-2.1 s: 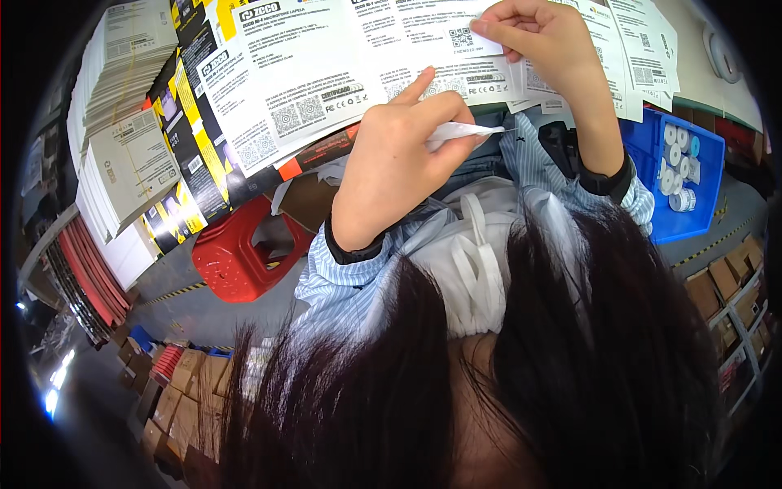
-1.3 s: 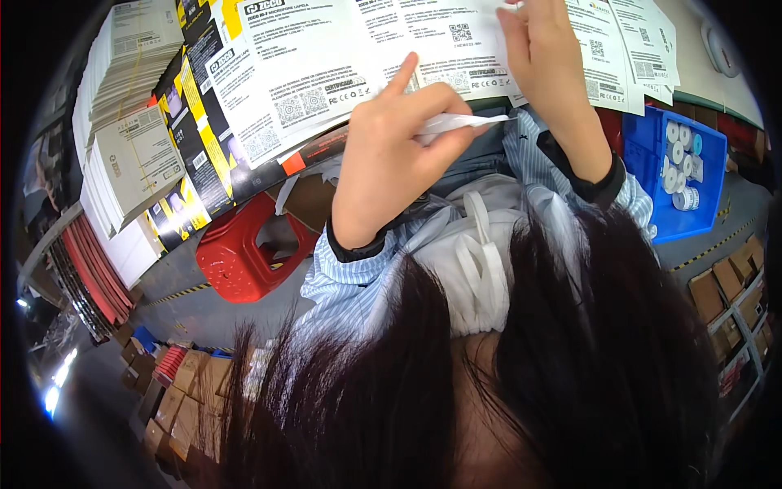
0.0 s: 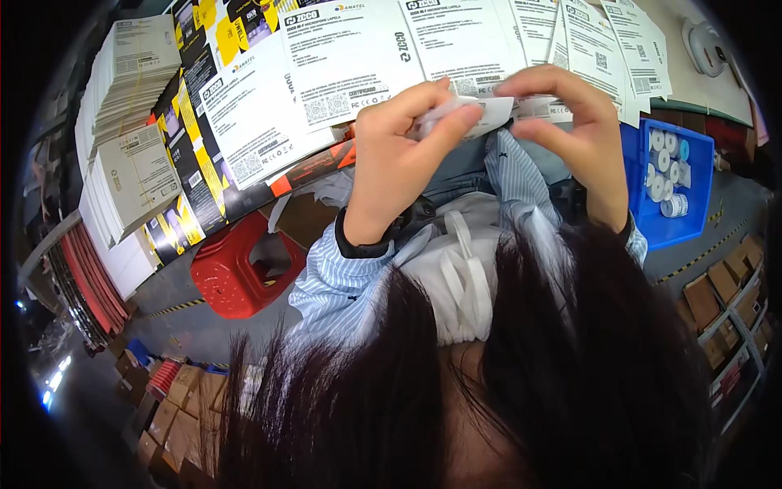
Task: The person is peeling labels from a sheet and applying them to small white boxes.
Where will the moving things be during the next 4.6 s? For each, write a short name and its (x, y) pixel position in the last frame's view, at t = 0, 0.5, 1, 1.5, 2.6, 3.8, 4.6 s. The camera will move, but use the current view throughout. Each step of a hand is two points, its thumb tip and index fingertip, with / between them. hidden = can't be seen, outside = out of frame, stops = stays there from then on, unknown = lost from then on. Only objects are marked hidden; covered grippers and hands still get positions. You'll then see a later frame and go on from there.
white label backing strip: (467, 115) (455, 112) (480, 132) (482, 129) (390, 145) (383, 154) (472, 127)
flat white box: (462, 43) (462, 43) (462, 43) (466, 48) (465, 64) (465, 64) (478, 46)
flat white box: (351, 61) (351, 61) (351, 61) (351, 61) (356, 59) (357, 60) (390, 32)
bunch of flat white boxes: (611, 51) (611, 51) (611, 51) (611, 51) (611, 51) (611, 51) (564, 56)
QR code label: hidden (530, 38) (480, 50) (476, 52) hidden hidden (484, 45)
QR code label: hidden hidden hidden hidden (405, 35) (361, 56) (401, 42)
left hand: (475, 119)/(460, 124) (487, 119)/(471, 108) (494, 135)/(478, 128) (493, 130)/(484, 124) (379, 114)/(360, 119) (383, 128)/(360, 134) (452, 106)/(444, 99)
right hand: (515, 111)/(514, 94) (549, 46)/(548, 38) (486, 41)/(495, 40) (484, 38)/(509, 12) (429, 23)/(429, 24) (397, 43)/(415, 13) (609, 61)/(636, 39)

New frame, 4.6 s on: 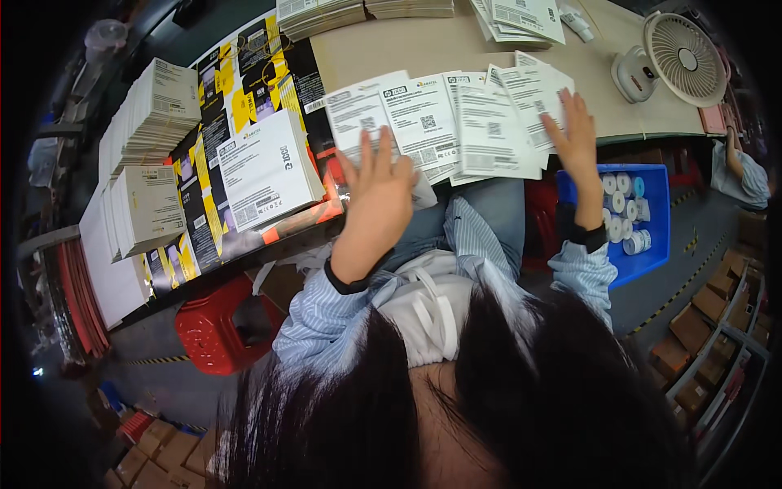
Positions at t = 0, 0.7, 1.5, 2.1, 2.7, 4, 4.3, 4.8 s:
white label backing strip: (422, 191) (477, 162) (424, 145) (433, 156) (450, 146) (402, 173) (438, 165) (422, 170)
bunch of flat white boxes: (495, 122) (487, 111) (487, 83) (458, 85) outside (527, 35) hidden hidden
left hand: (406, 174)/(400, 170) (458, 153)/(458, 143) (422, 130)/(439, 117) (429, 127)/(447, 118) (417, 140)/(440, 135) (386, 172)/(395, 158) (435, 188)/(441, 145) (422, 171)/(413, 161)
right hand: (542, 118)/(565, 92) (513, 116)/(544, 86) (495, 100)/(485, 78) (471, 127)/(505, 46) outside (431, 176)/(423, 147) (449, 164)/(442, 152) (435, 171)/(431, 145)

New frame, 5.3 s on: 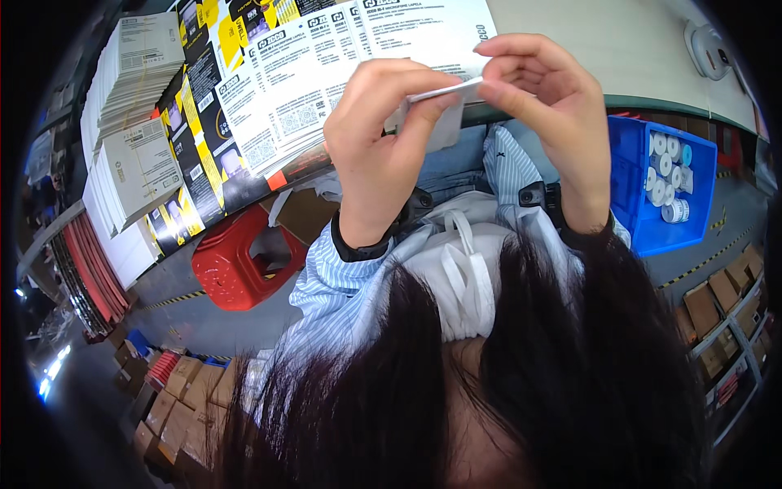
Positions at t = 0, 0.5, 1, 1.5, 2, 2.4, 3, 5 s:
white label backing strip: (445, 104) (452, 117) (437, 108) (438, 111) (421, 115) (443, 138) (443, 141) (442, 145)
QR code label: hidden (438, 69) outside outside outside hidden hidden (426, 44)
QR code label: hidden hidden (423, 80) (425, 62) (420, 62) (438, 49) (423, 48) hidden
left hand: (440, 97)/(444, 79) (450, 81)/(442, 76) (450, 86)/(428, 81) (440, 79)/(421, 77) (433, 84)/(413, 88) (444, 126)/(424, 131) (443, 131)/(422, 135) (440, 145)/(414, 151)
right hand: (480, 89)/(476, 57) (467, 90)/(468, 79) (493, 69)/(499, 13) (472, 75)/(502, 11) (459, 61)/outside (463, 49)/outside (450, 54)/outside (457, 55)/(467, 60)

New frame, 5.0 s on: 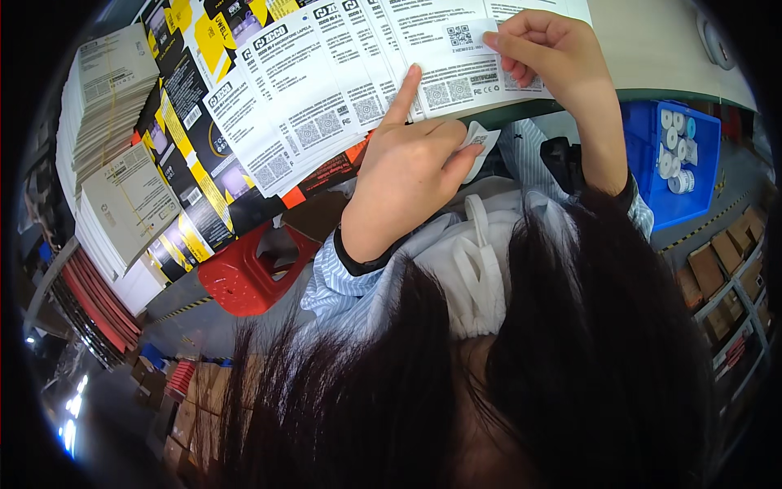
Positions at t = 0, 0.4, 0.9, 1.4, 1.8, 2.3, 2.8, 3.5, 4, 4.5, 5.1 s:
white label backing strip: (479, 147) (476, 146) (500, 145) (525, 145) (545, 145) (527, 139) (533, 132) (499, 96) (484, 94) (512, 118) (518, 118)
flat white box: (556, 24) (556, 24) (556, 24) (603, 43) (643, 49) stops
flat white box: (455, 51) (455, 51) (455, 51) (455, 51) (511, 34) (580, 36) (592, 42) stops
flat white box: (389, 55) (389, 55) (389, 55) (389, 55) (389, 55) (510, 40) (519, 24) stops
QR code label: (468, 37) (463, 36) (508, 30) (606, 42) stops
QR code label: hidden hidden hidden hidden hidden hidden (531, 128) (558, 63) (586, 9) (615, 22) (659, 32)
left hand: (477, 147)/(450, 154) (472, 143)/(449, 152) (520, 145)/(502, 151) (512, 135)/(496, 144) (532, 143)/(506, 148) (517, 142)/(490, 144) (534, 125)/(551, 78) (529, 116)/(504, 81) (519, 92)/(426, 22) (515, 109)/(514, 92) (539, 117)/(516, 101)
right hand: (487, 44)/(495, 48) (473, 45)/(500, 52) (487, 51)/(536, 38) (550, 57)/outside (517, 93)/(507, 30) (592, 73)/(579, 34) (554, 121)/(550, 106) (590, 65)/(578, 53) (541, 106)/(581, 12) (539, 107)/(613, 23) (580, 85)/(653, 26)

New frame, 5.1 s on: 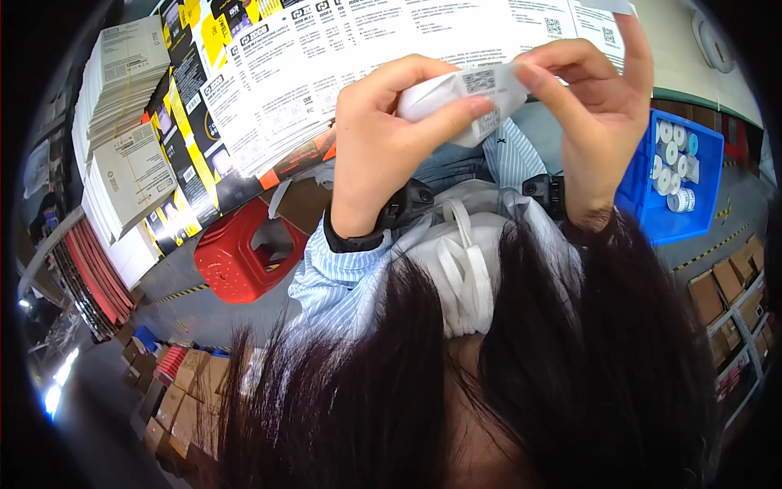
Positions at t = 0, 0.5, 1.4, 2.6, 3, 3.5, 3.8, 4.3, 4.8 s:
white label backing strip: (458, 104) (480, 130) (466, 140) (455, 141) (447, 135) (418, 152) (421, 153) (426, 110) (440, 111)
flat white box: (455, 27) (455, 27) (458, 37) (509, 24) stops
flat white box: (387, 34) (387, 34) (387, 34) (387, 34) (387, 34) (396, 47) (467, 40) (462, 35) (462, 35)
flat white box: hidden hidden hidden hidden hidden (335, 54) (389, 49) stops
QR code label: (607, 5) hidden hidden (425, 36) (414, 36) hidden hidden hidden hidden
QR code label: (489, 81) (477, 35) (470, 30) hidden hidden hidden hidden hidden hidden
QR code label: hidden hidden hidden hidden hidden hidden hidden (441, 105) (479, 72)
left hand: (479, 102)/(459, 89) (480, 125)/(470, 122) (461, 135)/(449, 130) (446, 139)/(436, 135) (443, 135)/(432, 128) (424, 152)/(410, 147) (423, 153)/(411, 148) (437, 121)/(425, 64) (449, 122)/(432, 105)
right hand: (522, 67)/(607, 4) (494, 24)/outside (476, 42)/outside (424, 46)/(442, 28) (422, 31)/(468, 15) (416, 74)/(384, 31) (491, 70)/(469, 22) (459, 115)/(455, 84) (506, 70)/(512, 26)

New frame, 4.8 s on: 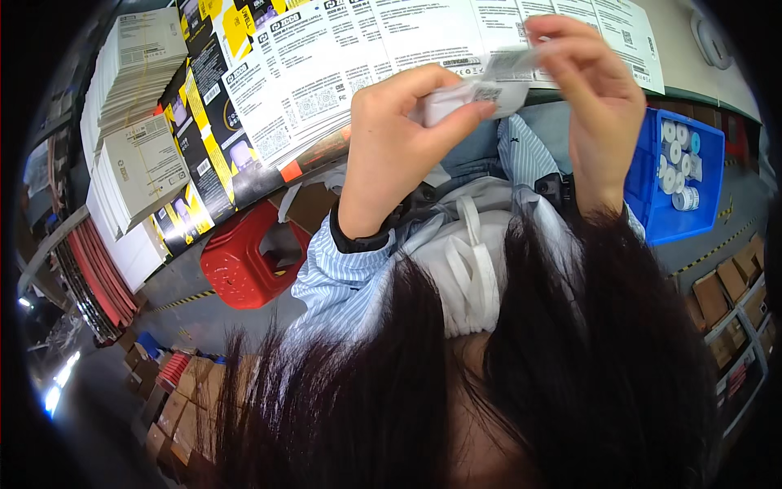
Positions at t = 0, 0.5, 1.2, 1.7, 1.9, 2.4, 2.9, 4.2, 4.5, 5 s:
white label backing strip: (474, 100) (460, 99) (447, 115) (448, 118) (445, 121) (440, 126) (442, 127) (426, 134) (427, 133) (408, 106)
flat white box: (428, 34) (428, 34) (428, 34) (428, 34) (428, 34) (447, 42) (490, 64) stops
flat white box: hidden hidden hidden hidden hidden (410, 49) (410, 49) (410, 49) (471, 46) (455, 26)
QR code label: (513, 64) (498, 6) hidden hidden hidden hidden (433, 32) (414, 36) hidden hidden
QR code label: (487, 94) (467, 83) (452, 31) (450, 35) (444, 32) hidden hidden hidden hidden hidden
left hand: (482, 110)/(466, 94) (472, 98)/(464, 82) (462, 107)/(441, 103) (462, 110)/(441, 112) (458, 110)/(437, 113) (445, 121)/(428, 120) (452, 124)/(431, 124) (438, 129)/(420, 126) (432, 126)/(411, 127) (428, 91)/(416, 61)
right hand: (538, 62)/(543, 24) (485, 85)/(504, 12) (466, 22)/outside (458, 30)/outside (450, 36)/outside (454, 82)/(430, 17) (449, 25)/(454, 25) (426, 49)/(425, 6) (470, 77)/(466, 22) (450, 92)/(446, 81)

